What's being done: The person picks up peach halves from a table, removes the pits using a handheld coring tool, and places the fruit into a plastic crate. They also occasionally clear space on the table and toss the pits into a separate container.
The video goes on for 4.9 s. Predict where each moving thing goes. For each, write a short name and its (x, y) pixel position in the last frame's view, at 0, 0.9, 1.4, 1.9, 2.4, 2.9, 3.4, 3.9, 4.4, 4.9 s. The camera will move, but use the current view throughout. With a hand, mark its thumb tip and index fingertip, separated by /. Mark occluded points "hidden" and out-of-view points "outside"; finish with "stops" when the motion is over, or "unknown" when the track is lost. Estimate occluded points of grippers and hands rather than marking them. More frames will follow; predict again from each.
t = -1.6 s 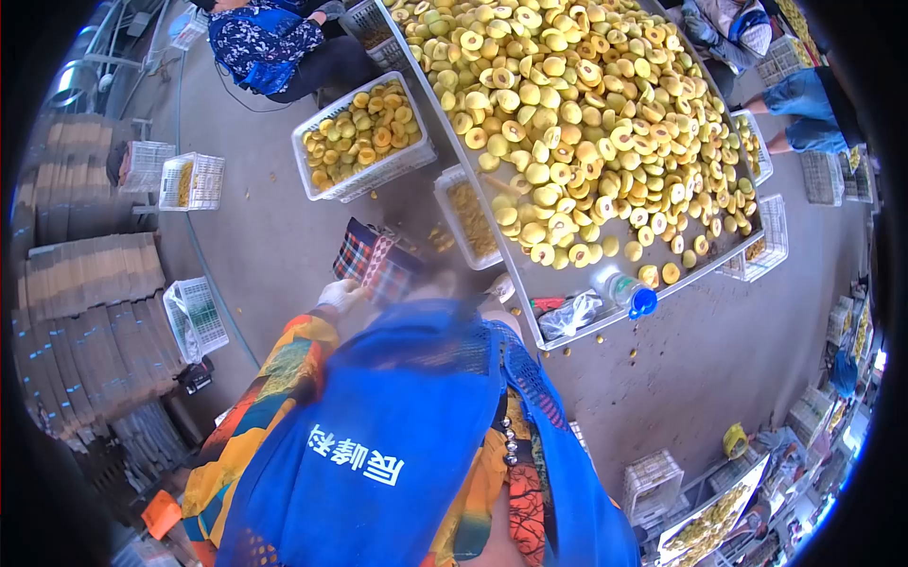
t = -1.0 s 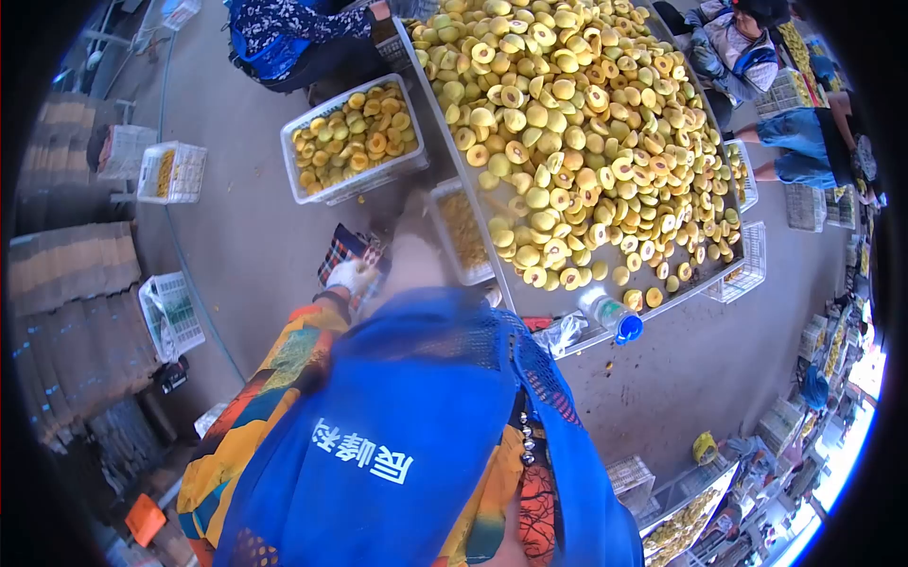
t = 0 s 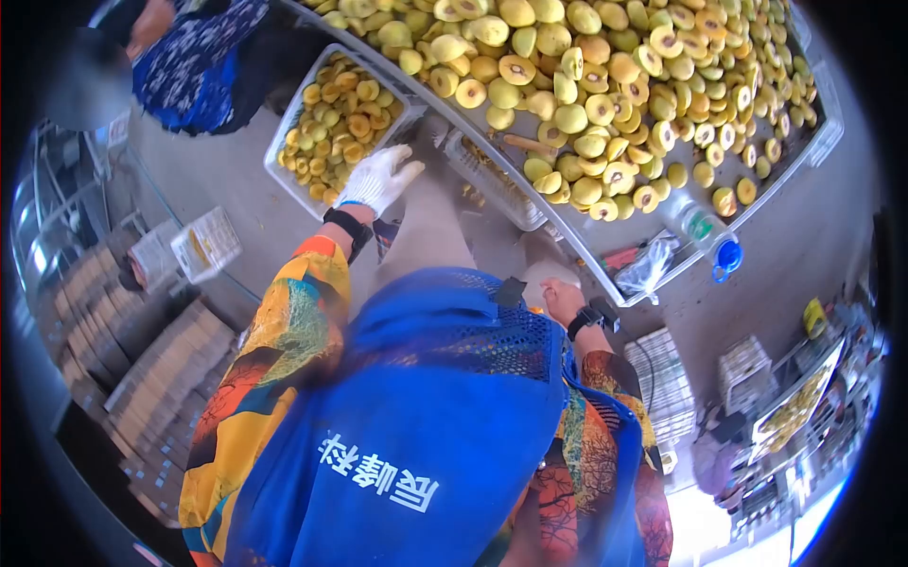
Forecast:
plaid folding stool: (386, 235) (426, 237) (435, 246) (447, 238) (430, 257) (440, 245) (463, 206) hidden hidden hidden
left hand: (417, 172)/(404, 156) (452, 96)/(434, 96) (454, 104)/(436, 108) (447, 101)/(429, 102) (447, 98)/(430, 103) (448, 99)/(428, 103) (458, 108)/(444, 113) (455, 111)/(435, 112) (438, 146)/(429, 141) (434, 131)/(429, 119)
right hand: (548, 292)/(544, 286) (426, 240)/(429, 227) (439, 251)/(442, 243) (474, 269)/(494, 264) (467, 300)/(480, 299) (478, 270)/(480, 268) (470, 228)/(471, 218) (487, 211)/(487, 205) (466, 218)/(467, 215) (538, 166)/(537, 158)

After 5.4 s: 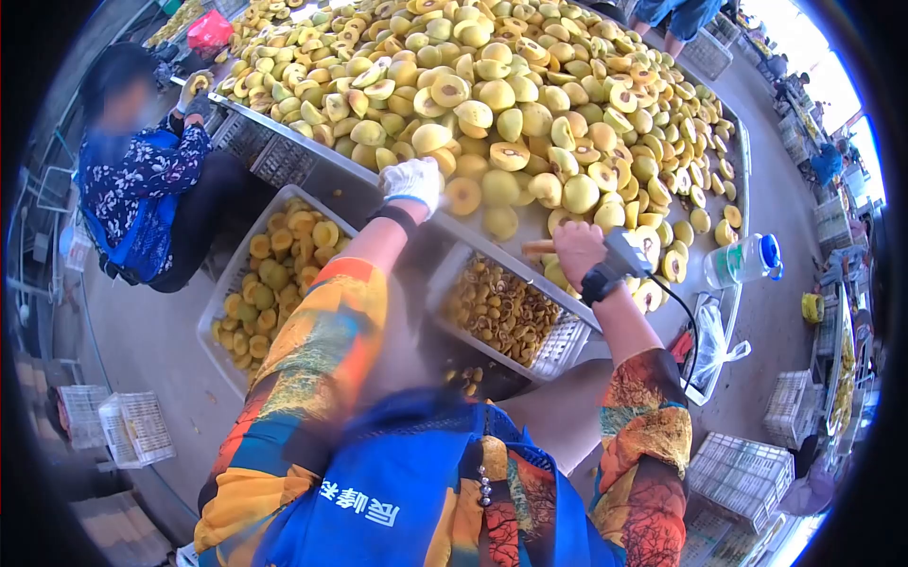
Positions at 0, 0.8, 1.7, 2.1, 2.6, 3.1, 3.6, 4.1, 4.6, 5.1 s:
wooden-handled coring tool: (546, 248) (577, 307) (528, 309) (508, 309) (525, 312) (526, 313) (496, 312) (489, 314) (476, 311) (475, 313)
greenish-yellow peach half: (499, 221) (514, 215) (499, 318) (492, 292) (506, 312) (479, 278) (488, 288) (486, 290) (479, 289) (477, 292)
left hand: (443, 198)/(424, 174) (524, 205)/(524, 206) (512, 252)/(523, 289) (486, 260)/(505, 272) (509, 290)/(513, 298) (465, 244)/(484, 253) (472, 254)/(488, 260) (479, 259)/(491, 263) (479, 260)/(484, 264) (489, 264)/(492, 265)
right hand: (560, 245)/(560, 237) (566, 321)/(570, 312) (504, 317)/(522, 300) (497, 311)/(514, 307) (508, 318)/(510, 311) (512, 322)/(525, 321) (484, 332)/(500, 323) (479, 335)/(493, 331) (470, 337)/(483, 333) (469, 341)/(482, 336)

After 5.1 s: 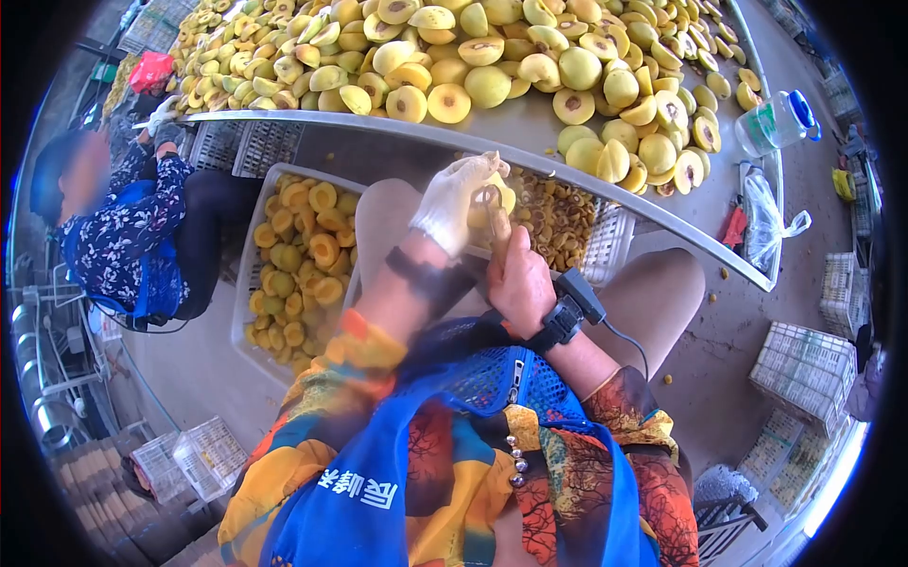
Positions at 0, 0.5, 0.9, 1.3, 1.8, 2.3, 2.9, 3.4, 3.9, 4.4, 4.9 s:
wooden-handled coring tool: (498, 227) (502, 214) (529, 205) (564, 175) (500, 212) (497, 223) (489, 225) (483, 229) (489, 243) (487, 245) (478, 246)
greenish-yellow peach half: (491, 200) (500, 187) (478, 179) (514, 169) (488, 179) (485, 190) (485, 196) (486, 203) (492, 207) (492, 208) (482, 206)
left hand: (493, 161)/(498, 163) (494, 150)/(497, 148) (469, 117)/(503, 149) (487, 145)/(510, 145) (465, 149)/(484, 151) (475, 150)/(493, 163) (476, 151)/(494, 174) (487, 154)/(499, 178) (491, 159)/(501, 182) (489, 163)/(498, 180) (481, 164)/(491, 182)
right hand: (498, 261)/(512, 251) (492, 248)/(508, 237) (500, 216)/(524, 192) (534, 169)/(524, 179) (492, 240)/(509, 231) (490, 255)/(505, 246) (492, 263)/(506, 252) (487, 267)/(500, 257) (475, 271)/(477, 262) (474, 281)/(473, 267) (464, 283)/(464, 272)

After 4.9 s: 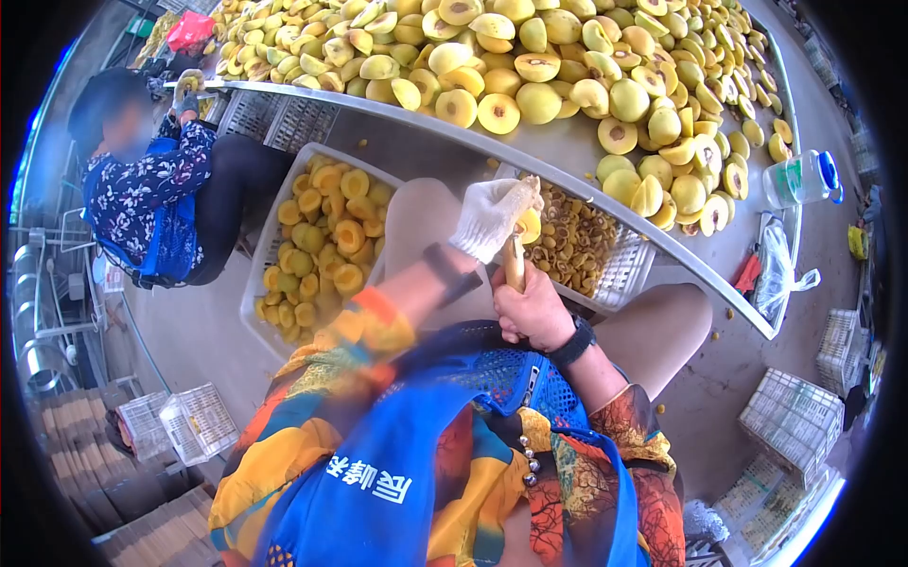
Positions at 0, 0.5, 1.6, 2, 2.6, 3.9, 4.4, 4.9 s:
wooden-handled coring tool: (514, 261) (534, 227) (603, 185) (598, 158) (541, 204) (530, 247) (614, 224) (606, 158)
greenish-yellow peach half: (524, 223) (440, 158) hidden hidden hidden hidden hidden hidden
yellow peach half with small pit: (498, 113) (498, 113) (537, 96) (554, 170) (529, 175) hidden hidden hidden
yellow peach half: (536, 65) (536, 65) (536, 65) (536, 65) (536, 65) (536, 65) (561, 72) (564, 161)
left hand: (530, 183)/(535, 201) (422, 125)/(445, 142) (526, 109)/(533, 83) (526, 126)/(543, 130) (529, 148)/(526, 139) (425, 122)/(404, 110) (571, 88)/(567, 51) (548, 124)/(559, 125)
right hand: (495, 294)/(497, 283) (518, 267)/(512, 254) (577, 194)/(577, 192) (566, 175)/(560, 163) (534, 230)/(552, 225) (525, 267)/(540, 258) (589, 228)/(602, 214) (580, 158)/(571, 164)

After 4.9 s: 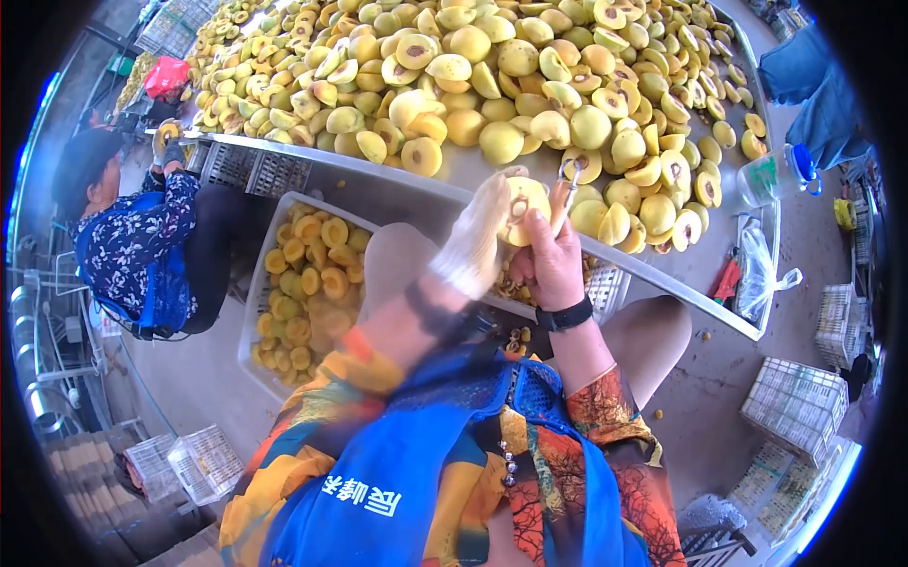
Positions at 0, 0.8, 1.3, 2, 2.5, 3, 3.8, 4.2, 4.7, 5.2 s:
wooden-handled coring tool: (562, 201) (553, 229) (538, 224) (546, 230) (528, 234) (520, 246) (504, 261) (499, 275) (514, 287) (512, 266)
yellow peach half: (521, 208) (513, 201) (527, 216) (500, 195) (518, 200) (514, 217) (502, 229) (509, 236) (375, 235) hidden
left hand: (499, 181)/(514, 173) (480, 175)/(515, 184) (510, 192)/(526, 191) (476, 164)/(502, 170) (500, 177)/(513, 172) (516, 180)/(524, 186) (505, 186)/(511, 202) (516, 197)/(521, 206) (390, 205)/(384, 207) (396, 84)/(400, 84)
right hand: (535, 207)/(528, 210) (533, 230)/(547, 229) (531, 234)/(541, 219) (522, 243)/(548, 238) (515, 259)/(531, 251) (510, 271)/(517, 258) (494, 291)/(493, 282) (483, 307)/(481, 295) (510, 308)/(521, 286) (500, 288)/(517, 263)

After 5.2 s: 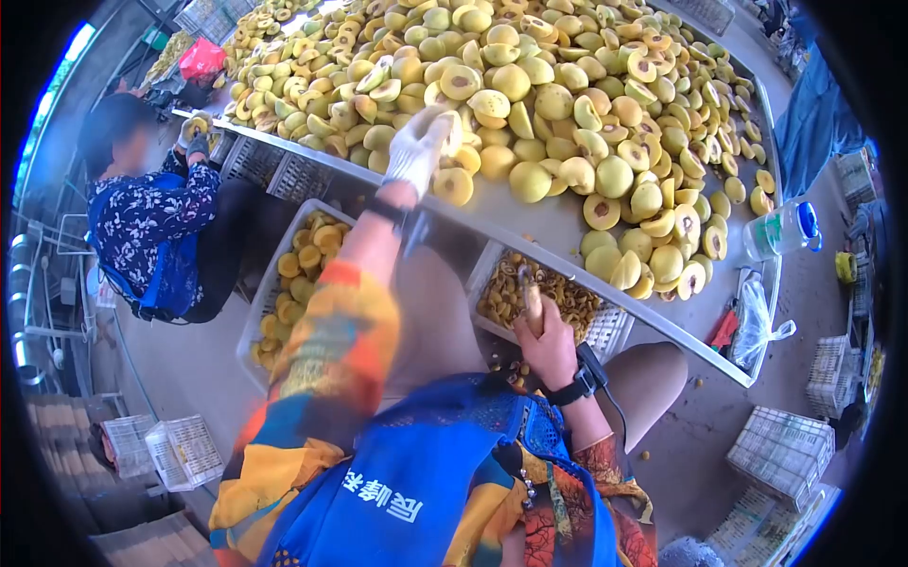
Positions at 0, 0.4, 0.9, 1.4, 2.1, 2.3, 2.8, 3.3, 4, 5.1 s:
wooden-handled coring tool: (531, 301) (526, 271) (559, 271) (517, 294) (521, 297) (515, 300) (516, 301) (522, 312) (512, 304) (529, 310)
pale yellow peach half: (445, 130) (506, 241) (524, 259) (505, 269) (513, 268) (509, 276) (518, 273) (521, 283) (519, 271) hidden
left hand: (445, 114)/(446, 113) (488, 202)/(510, 218) (504, 227)/(529, 229) (478, 208)/(512, 245) (508, 213)/(527, 249) (524, 215)/(532, 258) (526, 229)/(531, 248) (535, 250)/(535, 262) (518, 236)/(528, 248) (405, 228)/(389, 212)
right hand: (518, 320)/(535, 298) (510, 289)/(529, 273) (534, 270)/(533, 275) (510, 322)/(525, 313) (514, 326)/(522, 316) (515, 327)/(522, 316) (499, 327)/(502, 319) (514, 333)/(512, 327) (492, 335)/(495, 324) (518, 331)/(535, 317)

